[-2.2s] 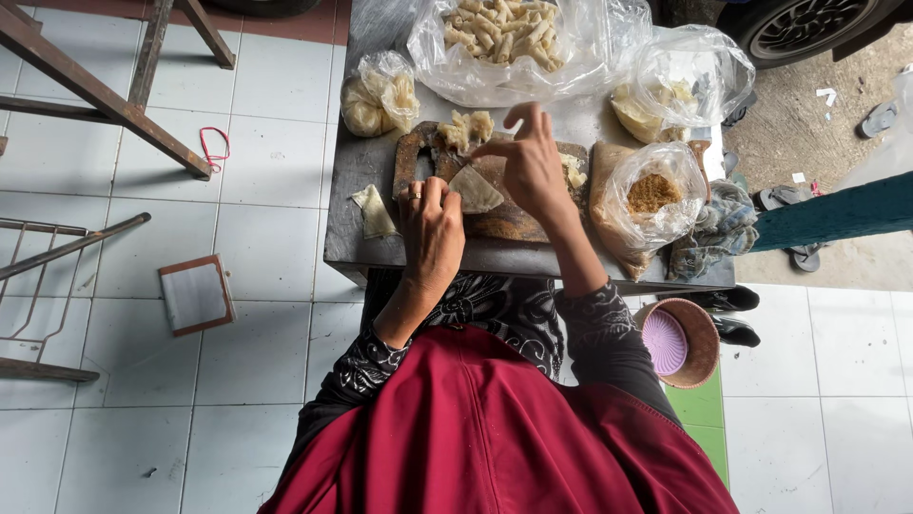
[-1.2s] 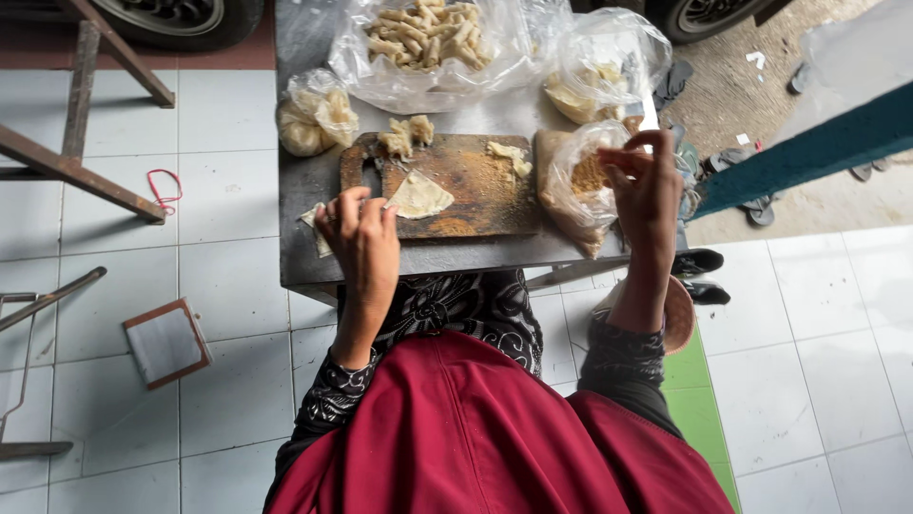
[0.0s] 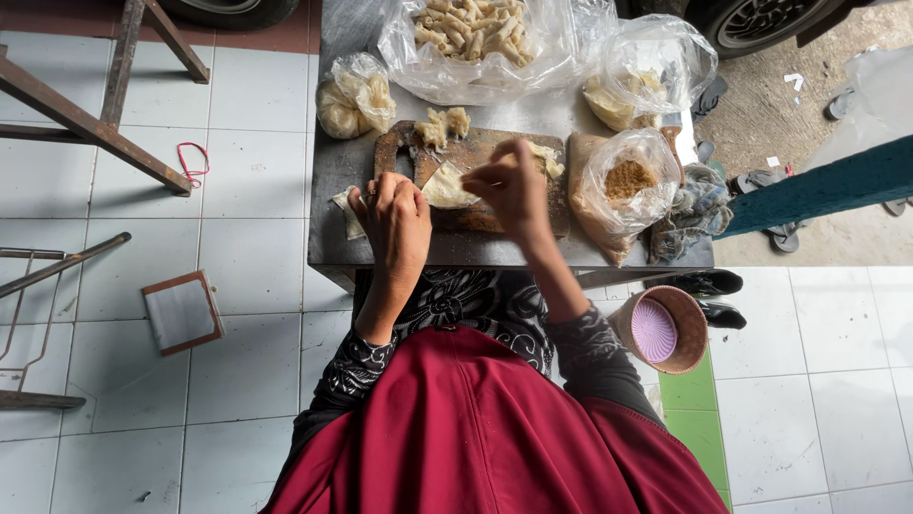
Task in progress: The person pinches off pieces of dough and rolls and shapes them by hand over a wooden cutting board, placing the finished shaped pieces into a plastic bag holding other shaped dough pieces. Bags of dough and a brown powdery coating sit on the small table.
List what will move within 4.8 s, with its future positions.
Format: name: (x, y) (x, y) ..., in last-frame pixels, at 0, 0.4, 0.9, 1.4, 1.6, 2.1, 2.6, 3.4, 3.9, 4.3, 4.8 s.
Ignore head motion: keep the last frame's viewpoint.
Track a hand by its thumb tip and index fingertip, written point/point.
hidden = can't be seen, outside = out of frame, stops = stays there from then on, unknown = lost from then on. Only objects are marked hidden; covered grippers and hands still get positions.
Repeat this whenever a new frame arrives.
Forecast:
left hand: (417, 191)/(416, 197) (416, 192)/(415, 197) (440, 188)/(437, 191) (439, 188)/(439, 184) (434, 189)/(434, 191) (441, 207)/(428, 202) (448, 198)/(439, 198) (450, 199)/(446, 195) (442, 201)/(443, 196) (444, 194)/(437, 191) (446, 192)/(439, 190)
right hand: (475, 173)/(492, 156) (453, 182)/(466, 169) (471, 193)/(489, 165) (461, 183)/(485, 154) (452, 180)/(469, 155) (453, 200)/(453, 177) (459, 191)/(477, 165) (479, 197)/(500, 178) (472, 195)/(488, 178) (460, 188)/(469, 173) (456, 195)/(455, 183)

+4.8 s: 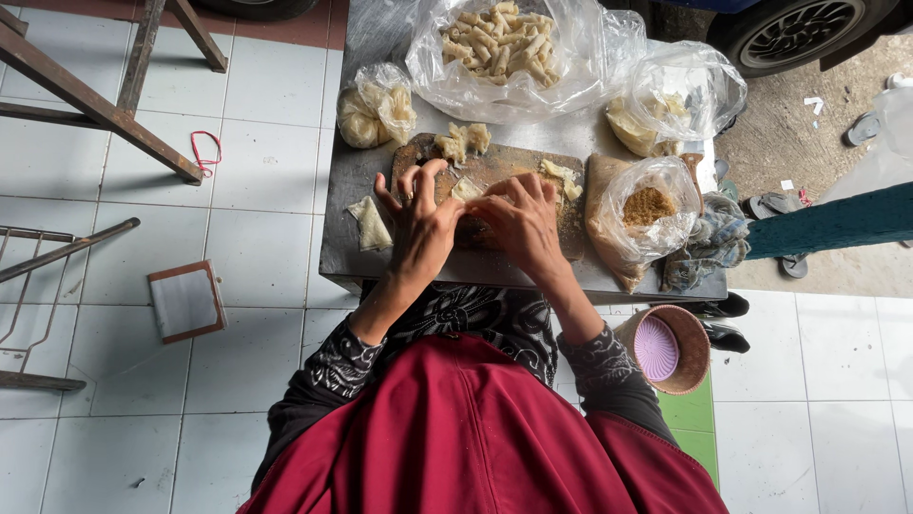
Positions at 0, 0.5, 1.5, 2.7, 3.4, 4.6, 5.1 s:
folded pale dough wrapper: (371, 224) (371, 224) (371, 224) hidden hidden (367, 219) (403, 211)
left hand: (462, 209)/(455, 208) (458, 194)/(447, 196) (462, 216)/(456, 202) (391, 202)/(384, 181) (396, 208)/(389, 190) (364, 215)/(343, 192) (393, 213)/(391, 200)
right hand: (473, 214)/(472, 202) (468, 200)/(475, 182) (470, 220)/(474, 207) (469, 201)/(472, 186) (468, 204)/(471, 189) (553, 81)/(556, 71) (403, 238)/(403, 169)

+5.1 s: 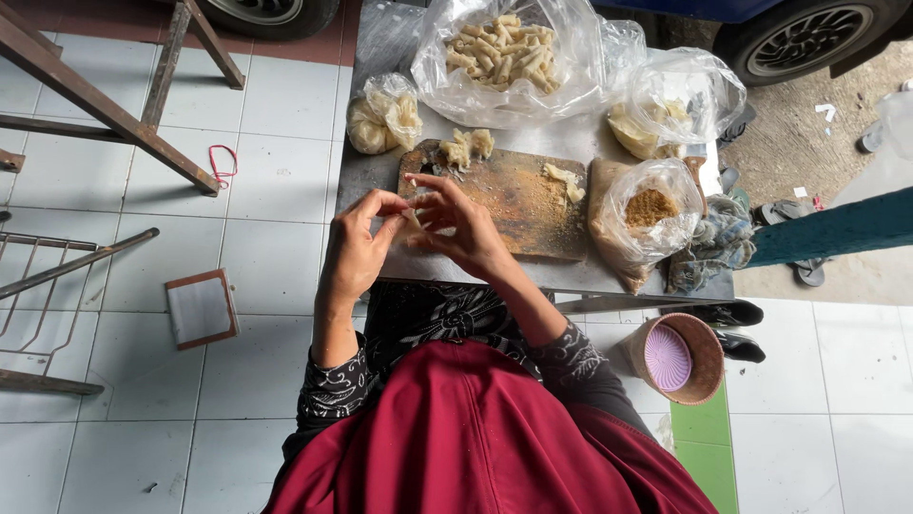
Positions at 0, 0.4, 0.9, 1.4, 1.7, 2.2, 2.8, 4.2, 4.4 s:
folded pale dough wrapper: (411, 217) (511, 189) (493, 208) (488, 215) (489, 244) (477, 224) stops
left hand: (401, 218)/(399, 207) (389, 215)/(380, 202) (487, 224)/(489, 217) (479, 218)/(486, 216) (485, 226)/(492, 231) (461, 220)/(466, 213) (445, 229)/(434, 220) (464, 232)/(464, 221) (461, 244)/(459, 229)
right hand: (411, 243)/(411, 177) (505, 194)/(518, 170) (504, 218)/(512, 179) (504, 223)/(515, 192) (495, 228)/(497, 173) (497, 227)/(507, 186) (503, 214)/(504, 186) (489, 226)/(489, 209) (509, 204)/(493, 191)

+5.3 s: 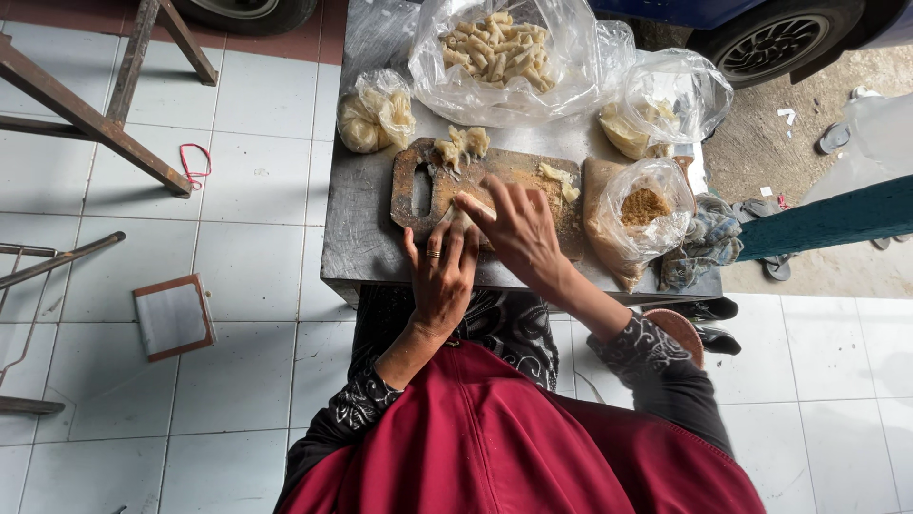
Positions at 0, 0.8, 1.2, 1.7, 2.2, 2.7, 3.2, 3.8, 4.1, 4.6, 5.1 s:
left hand: (468, 250)/(471, 225) (468, 248)/(482, 228) (471, 248)/(486, 228) (464, 250)/(481, 229) (469, 255)/(488, 235) (447, 238)/(449, 225) (454, 248)/(439, 248) (454, 242)/(447, 241) (469, 234)/(468, 230) (471, 237)/(471, 223) (466, 246)/(463, 236)
right hand: (484, 218)/(459, 192) (538, 203)/(495, 185) (536, 184)/(498, 160) (508, 216)/(511, 201) (640, 200)/(651, 197) (628, 204)/(629, 195) (616, 191)/(638, 184) (474, 226)/(486, 215) (501, 232)/(520, 209) (491, 224)/(510, 198) (487, 230)/(483, 207)

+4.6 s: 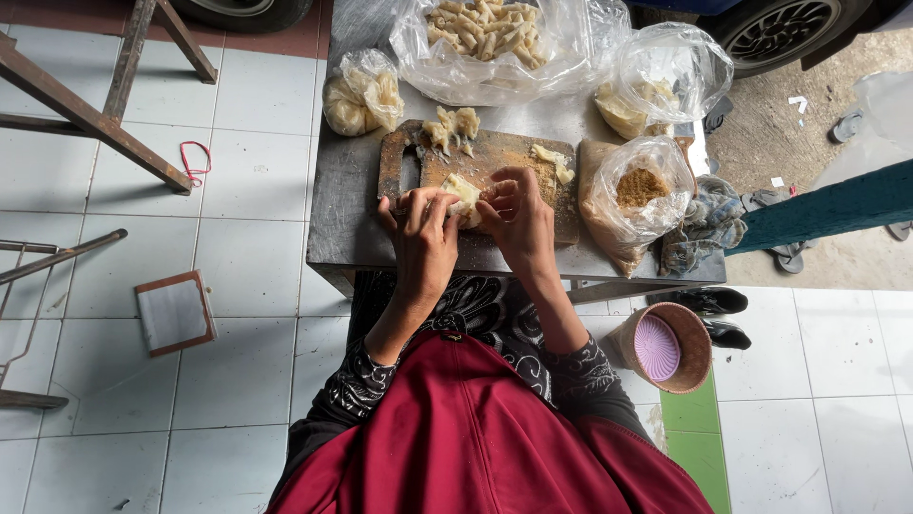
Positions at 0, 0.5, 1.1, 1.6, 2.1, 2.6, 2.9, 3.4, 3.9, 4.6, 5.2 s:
left hand: (457, 218)/(457, 203) (452, 227)/(449, 217) (449, 209)/(442, 205) (451, 209)/(444, 206) (453, 195)/(443, 198) (452, 205)/(447, 198) (453, 193)/(444, 190) (454, 199)/(448, 195) (454, 202)/(446, 198) (455, 198)/(449, 193) (437, 177)/(430, 178)
right hand: (479, 204)/(497, 176) (473, 209)/(468, 184) (464, 205)/(462, 191) (468, 212)/(462, 199) (461, 200)/(464, 184) (460, 200)/(466, 184) (459, 199)/(464, 184) (461, 201)/(470, 186) (465, 193)/(469, 184) (467, 210)/(465, 194) (468, 176)/(473, 168)

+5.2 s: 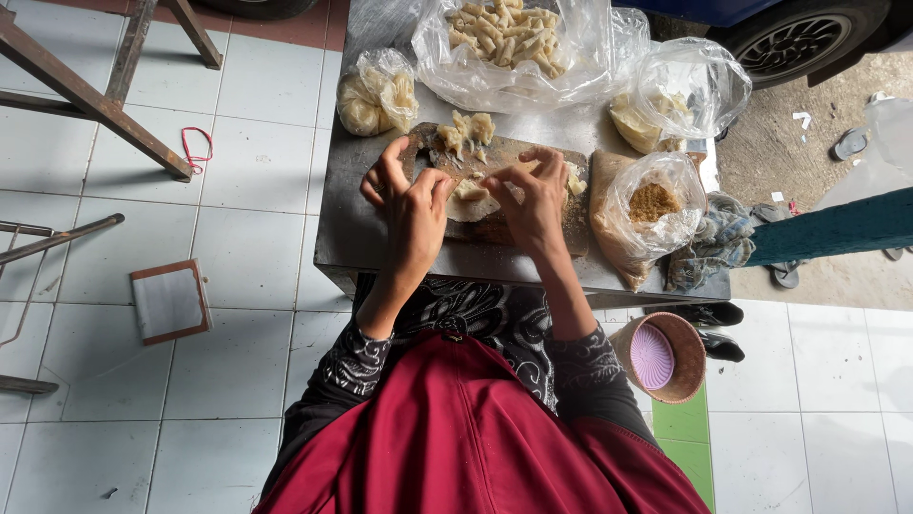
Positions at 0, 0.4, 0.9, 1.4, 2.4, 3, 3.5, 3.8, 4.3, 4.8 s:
left hand: (451, 183)/(443, 185) (444, 208)/(435, 204) (454, 205)/(454, 198) (460, 223)/(451, 213) (438, 202)/(439, 184) (451, 198)/(452, 174) (450, 204)/(454, 178) (447, 203)/(453, 203) (452, 199)/(454, 197) (458, 197)/(450, 200)
right hand: (481, 183)/(487, 176) (502, 216)/(505, 211) (627, 38)/outside (637, 207)/(635, 206) (463, 200)/(478, 190) (483, 208)/(499, 181) (487, 194)/(503, 167) (482, 198)/(502, 171) (476, 201)/(487, 187) (474, 222)/(469, 201)

